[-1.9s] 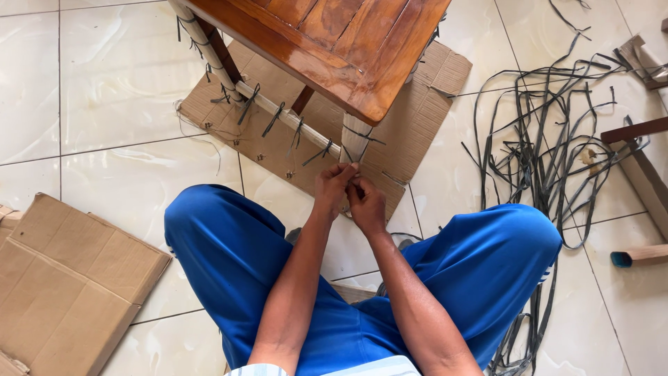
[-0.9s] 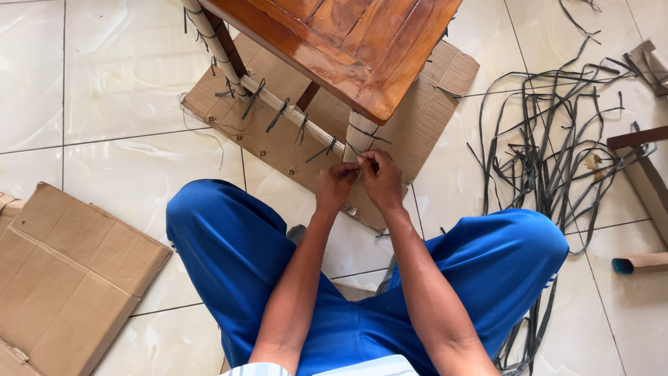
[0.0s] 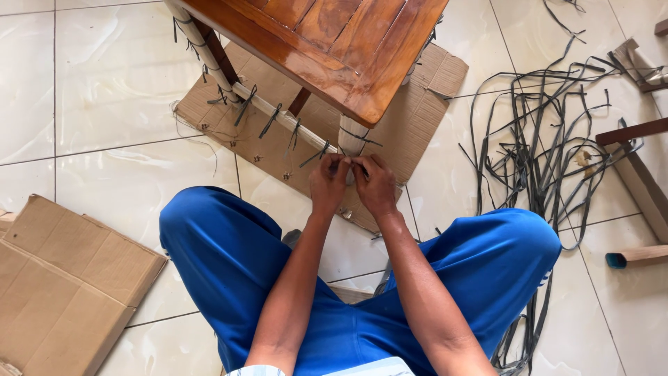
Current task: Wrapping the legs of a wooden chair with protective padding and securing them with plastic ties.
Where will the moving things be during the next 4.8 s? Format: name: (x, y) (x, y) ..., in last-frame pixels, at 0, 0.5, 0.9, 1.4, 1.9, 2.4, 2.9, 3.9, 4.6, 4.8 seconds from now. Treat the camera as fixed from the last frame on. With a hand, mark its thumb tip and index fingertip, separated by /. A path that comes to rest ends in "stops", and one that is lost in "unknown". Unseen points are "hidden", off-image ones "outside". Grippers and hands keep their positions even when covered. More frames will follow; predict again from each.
right hand: (355, 165)/(351, 163) (356, 164)/(354, 164) (355, 162)/(355, 161) (357, 162)/(354, 159) (365, 164)/(359, 158) (375, 153)/(373, 151) (375, 158)/(374, 154) (359, 162)/(357, 155) stops

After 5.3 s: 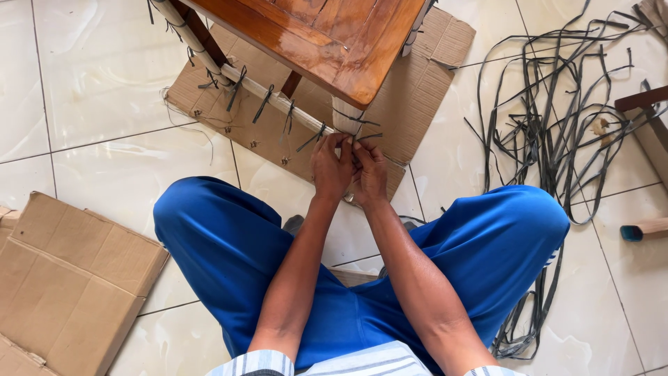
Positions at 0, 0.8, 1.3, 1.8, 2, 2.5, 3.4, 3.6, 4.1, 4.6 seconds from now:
right hand: (357, 145)/(359, 145) (357, 149)/(356, 142) (361, 146)/(358, 145) (359, 142)/(354, 146) (359, 142)/(353, 146) (357, 145)/(355, 141) (364, 151)/(362, 151) (361, 152)/(358, 153) (358, 156)/(353, 159) (357, 181)/(357, 181)

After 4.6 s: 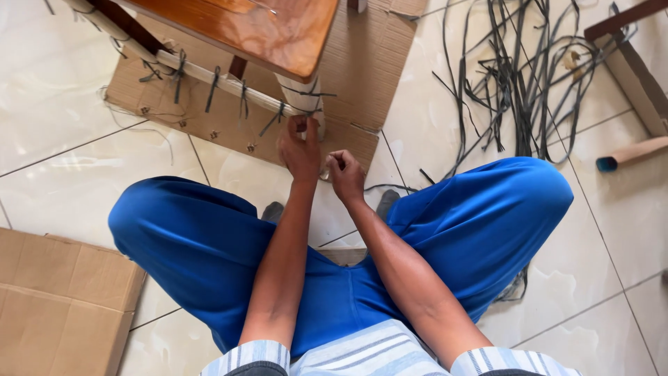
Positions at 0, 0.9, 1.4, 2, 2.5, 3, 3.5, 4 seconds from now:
bunch of black plastic ties: hidden (514, 97) (514, 97) (514, 97) (516, 124) (422, 147) (417, 144) (415, 144)
long black plastic strap: hidden (464, 173) (473, 157) (481, 143) (477, 151) (450, 161) stops
left hand: (313, 119)/(309, 124) (385, 199)/(387, 197) (390, 204)/(389, 190) (389, 212)/(390, 190) (388, 214)/(388, 192) (371, 188)/(371, 191) (360, 181)/(358, 183) (359, 180)/(359, 181)
right hand: (329, 159)/(329, 159) (390, 188)/(395, 181) (436, 164)/(439, 160) (488, 149)/(491, 135) (490, 163)/(495, 160) (380, 168)/(380, 160) (387, 163)/(386, 154) (392, 160)/(392, 149)

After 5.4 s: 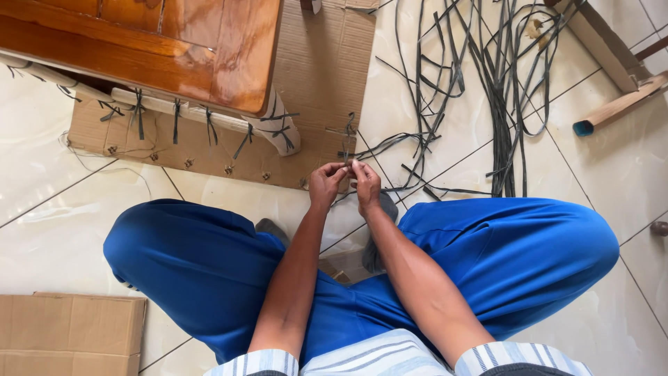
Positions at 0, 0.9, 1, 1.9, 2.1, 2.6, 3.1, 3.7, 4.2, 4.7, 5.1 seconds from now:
short black plastic tie: (349, 146) (334, 163) (331, 163) (270, 114) (273, 117) (278, 122) (286, 133) (272, 149) (259, 141) (280, 138) (285, 136)
left hand: (347, 170)/(346, 166) (291, 163)/(291, 165) (290, 164)/(289, 166) (244, 141)/(239, 133) (245, 129)/(247, 111) (260, 143)/(259, 143) (265, 150)/(265, 148) (261, 155)/(262, 146) (247, 139)/(255, 138) (259, 113)/(257, 111) (263, 111)/(263, 109)
right hand: (352, 163)/(349, 162) (359, 149)/(358, 151) (360, 146)/(359, 147) (302, 103)/(301, 101) (291, 108)/(294, 107) (297, 112)/(303, 113) (313, 128)/(315, 130) (258, 165)/(262, 165) (236, 164)/(236, 167) (298, 98)/(294, 102) (295, 106)/(284, 103)

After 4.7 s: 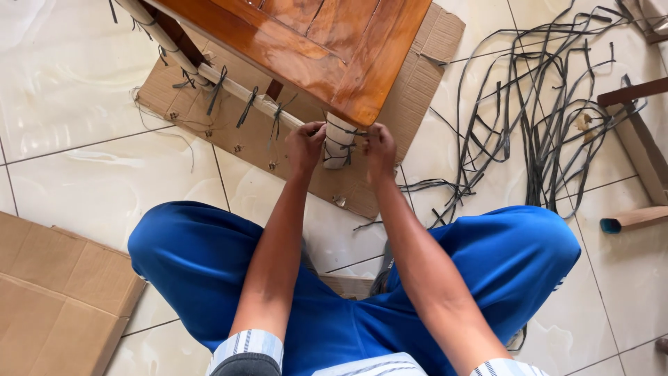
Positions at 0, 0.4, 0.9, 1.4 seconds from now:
left hand: (327, 126)/(326, 123) (332, 126)/(332, 123) (326, 143)/(323, 145) (325, 146)/(328, 148)
right hand: (371, 124)/(365, 126) (361, 129)/(352, 123) (363, 141)/(365, 139) (369, 147)/(368, 146)

